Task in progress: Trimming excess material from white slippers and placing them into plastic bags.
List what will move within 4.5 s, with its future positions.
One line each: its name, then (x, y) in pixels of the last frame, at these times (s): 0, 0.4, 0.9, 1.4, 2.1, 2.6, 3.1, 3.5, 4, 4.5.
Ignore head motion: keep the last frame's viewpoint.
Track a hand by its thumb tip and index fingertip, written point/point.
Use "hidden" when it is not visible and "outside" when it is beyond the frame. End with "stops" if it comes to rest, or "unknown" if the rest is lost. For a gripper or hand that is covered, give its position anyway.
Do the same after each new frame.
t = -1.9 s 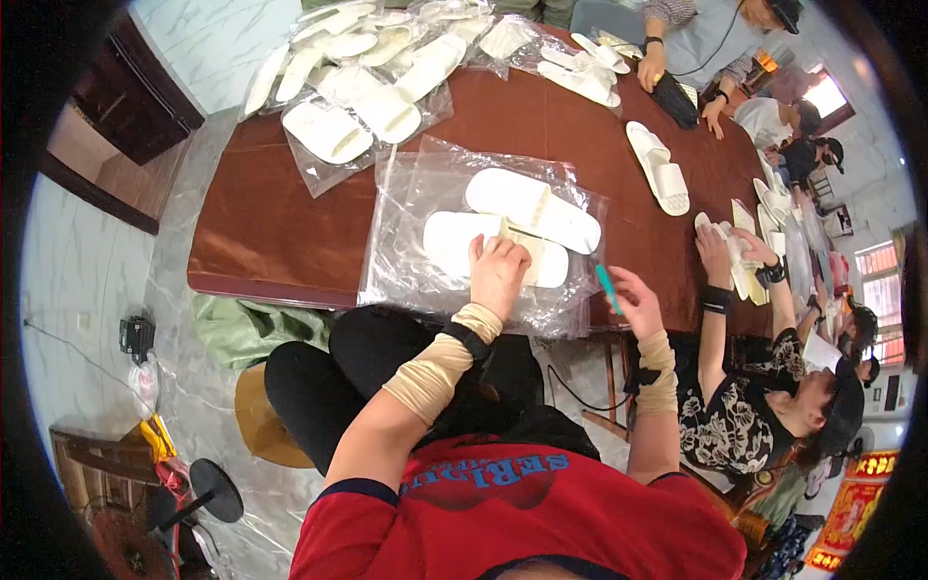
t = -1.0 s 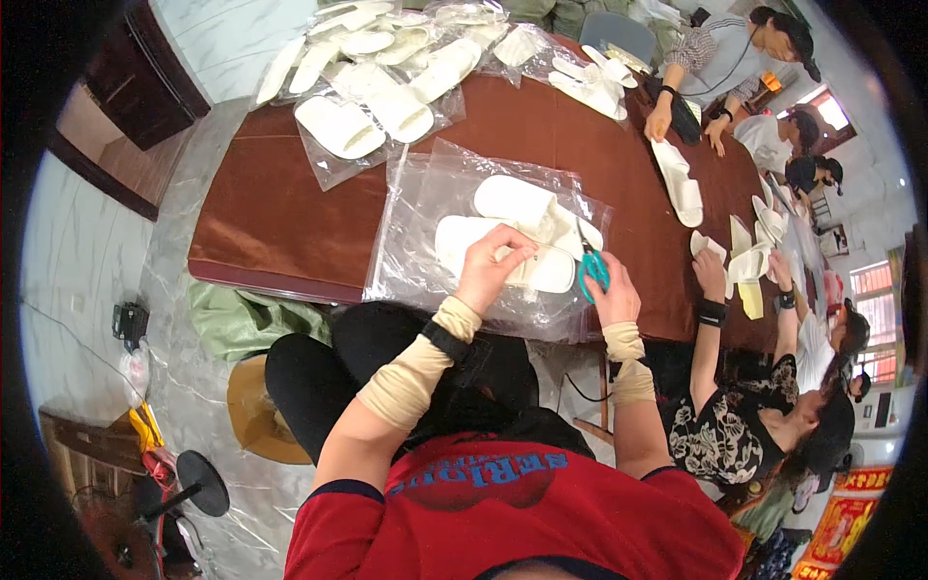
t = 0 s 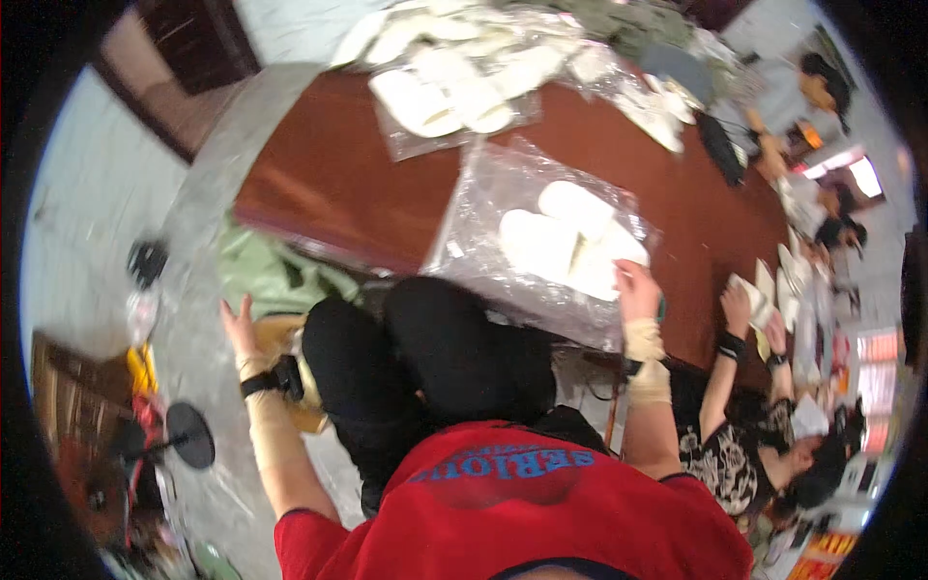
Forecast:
white slipper: (560, 255) (554, 255) (640, 292) (621, 264) (639, 228) (693, 241) stops
white slipper: (592, 220) (592, 220) (588, 221) (557, 214) (631, 232) (691, 245) stops
white slipper: (413, 103) (413, 103) (413, 103) (413, 103) (413, 103) (413, 103) (413, 103) (413, 103) (404, 85) (546, 50)
white slipper: (471, 94) (471, 94) (471, 94) (471, 94) (471, 94) (471, 94) (471, 94) (471, 94) (462, 87) (574, 150)
clear plastic bag: (438, 110) (438, 110) (438, 110) (438, 110) (438, 110) (438, 110) (438, 110) (429, 95) (428, 95) (563, 108)
left hand: (245, 294)/(232, 295) (525, 199)/(534, 177) (531, 204)/(535, 186) (512, 217)/(512, 192) (516, 220)/(532, 193) (497, 232)/(497, 195) (406, 134)/(395, 142) (400, 118)/(396, 121) (380, 111)/(378, 103) (464, 78)/(468, 80)
right hand: (619, 274)/(619, 265) (553, 252)/(556, 240) (630, 304)/(632, 288) (613, 290)/(604, 279) (651, 262)/(653, 248) (529, 276)/(537, 240) (523, 282)/(530, 243) unknown

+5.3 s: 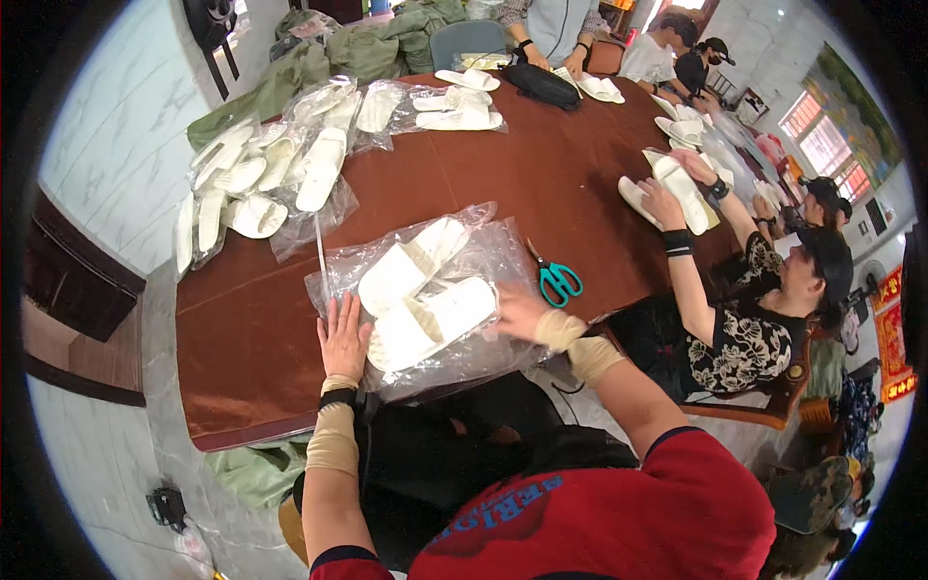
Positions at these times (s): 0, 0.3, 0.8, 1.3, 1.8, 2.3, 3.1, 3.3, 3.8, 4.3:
white slipper: (413, 264) (413, 264) (413, 264) (413, 264) (413, 264) (409, 265) (437, 245) (427, 266) stops
white slipper: (431, 323) (431, 323) (431, 323) (429, 330) (443, 304) (443, 305) (452, 302) (446, 319) stops
right hand: (492, 321)/(483, 298) (486, 275)/(481, 264) (512, 261)/(510, 260) (486, 303)/(487, 299) (472, 253)/(474, 242) (461, 238)/(464, 232) (504, 244)/(511, 244) (515, 251)/(522, 249) (565, 282)/(561, 261) (569, 291)/(568, 262)

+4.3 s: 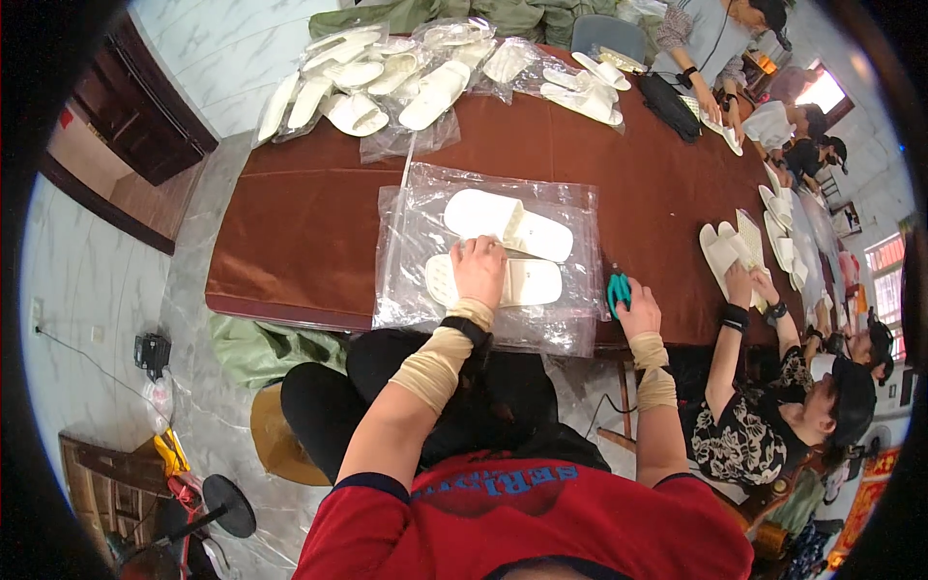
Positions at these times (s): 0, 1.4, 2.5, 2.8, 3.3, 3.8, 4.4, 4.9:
teal-handled scissors: (618, 289) (530, 254) (489, 236) (567, 227) (610, 279) stops
white slipper: (508, 225) (508, 225) (508, 225) (508, 225) (508, 225) (508, 225) (508, 225) (644, 190)
white slipper: (494, 280) (494, 279) (492, 277) (491, 275) (491, 275) (495, 262) (527, 232) (646, 184)
left hand: (502, 262)/(498, 257) (454, 240)/(440, 233) (457, 240)/(450, 243) (401, 223)/(404, 227) (187, 340)/(189, 339) (389, 266)/(386, 238) (459, 257)/(459, 222) (438, 250)/(432, 225)
right hand: (620, 305)/(631, 278) (540, 266)/(540, 234) (509, 236)/(500, 222) (566, 235)/(571, 212) (576, 240)/(581, 235) (507, 258)/(506, 253) (544, 265)/(542, 254) (632, 179)/(637, 174)

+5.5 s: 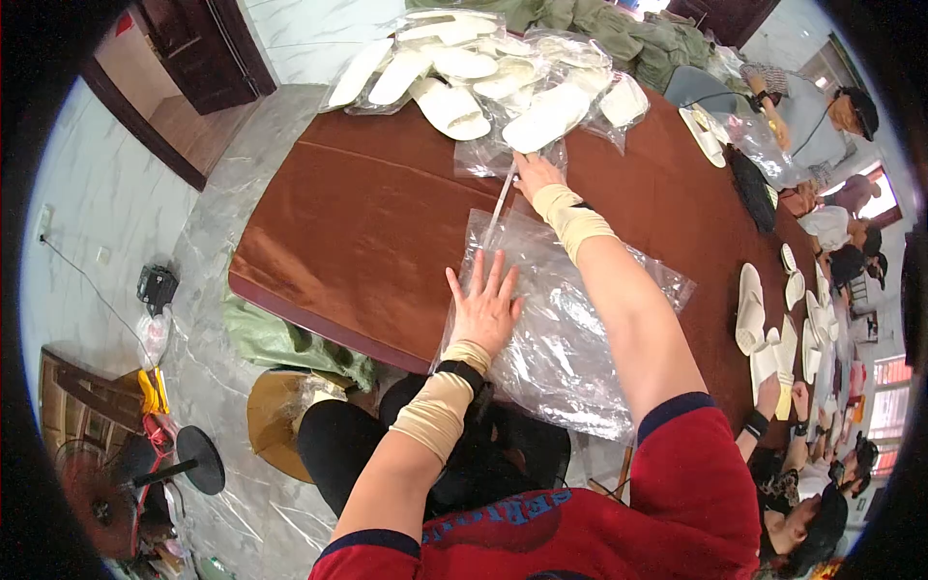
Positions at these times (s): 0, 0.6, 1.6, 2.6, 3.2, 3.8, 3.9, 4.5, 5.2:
white slipper: (548, 117) (548, 117) (548, 117) (548, 117) (548, 117) (548, 117) (548, 117) (548, 117) (670, 108)
clear plastic bag: (508, 157) (643, 193) (699, 144) stops
clear plastic bag: (554, 106) (554, 106) (554, 106) (554, 106) (554, 106) (554, 106) (554, 106) (560, 124) (641, 138)
left hand: (518, 298)/(514, 267) (517, 294)/(513, 264) (473, 281)/(474, 259) (519, 215)/(506, 205) (515, 324)/(531, 286) unknown
right hand: (521, 182)/(516, 162) (707, 215)/(707, 210) (660, 356)/(644, 344) (585, 370)/(603, 337) (598, 366)/(608, 339) (654, 288)/(668, 275) (634, 311)/(651, 290) (551, 162)/(542, 171) (723, 136)/(697, 129)

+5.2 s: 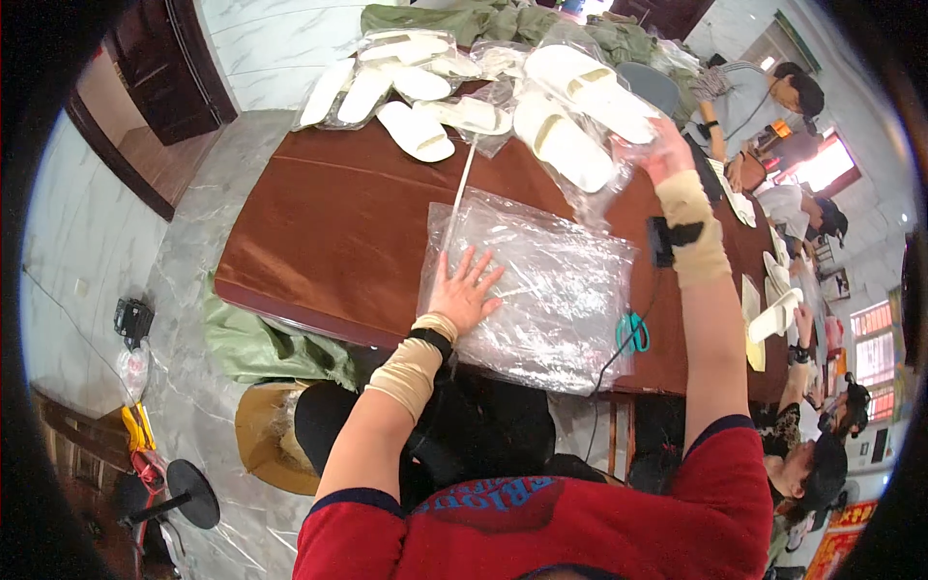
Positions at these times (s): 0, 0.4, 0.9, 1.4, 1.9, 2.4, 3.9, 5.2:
white slipper: (597, 94) (585, 213) (565, 264) (565, 264) (565, 264) (565, 264) (731, 306) (528, 264)
white slipper: (563, 142) (533, 307) (530, 329) (530, 329) (532, 340) (554, 309) (707, 335) (529, 317)
clear plastic bag: (583, 128) (560, 259) (556, 296) (550, 296) (555, 305) (554, 297) hidden (524, 297)
right hand: (653, 115)/(631, 113) (645, 217)/(629, 216) (642, 298)/(641, 296) (601, 330)/(591, 323) (583, 360)/(578, 353) (606, 297)/(603, 292) (753, 309)/(756, 312) (632, 336)/(639, 313)

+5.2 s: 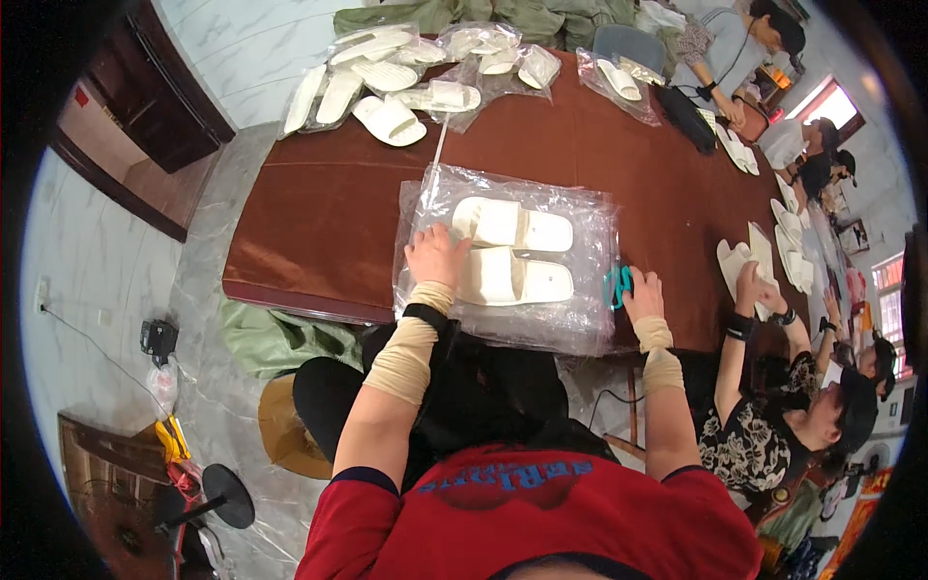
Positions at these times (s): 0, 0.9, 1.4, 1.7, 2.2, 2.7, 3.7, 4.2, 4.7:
teal-handled scissors: (619, 283) (632, 281) (556, 250) (495, 242) (626, 263) (624, 277) stops
white slipper: (512, 225) (512, 225) (512, 225) (512, 225) (512, 225) (512, 225) (512, 225) (513, 228) (665, 186)
white slipper: (510, 278) (510, 278) (510, 278) (510, 278) (510, 278) (493, 276) (575, 239) (523, 228) (666, 183)
thin strip of slipper trim: hidden (466, 238) (468, 242) (469, 235) (325, 272) hidden hidden hidden hidden
left hand: (464, 240)/(447, 232) (459, 236)/(459, 237) (455, 232)/(455, 235) (461, 234)/(461, 236) (265, 278)/(273, 270) (244, 397)/(235, 396) unknown
right hand: (628, 292)/(633, 267) (630, 297)/(644, 271) (568, 260)/(574, 218) (508, 246)/(503, 210) (626, 261)/(635, 243) (531, 254)/(529, 252) (599, 269)/(595, 255) (549, 254)/(547, 246) (659, 173)/(659, 166)

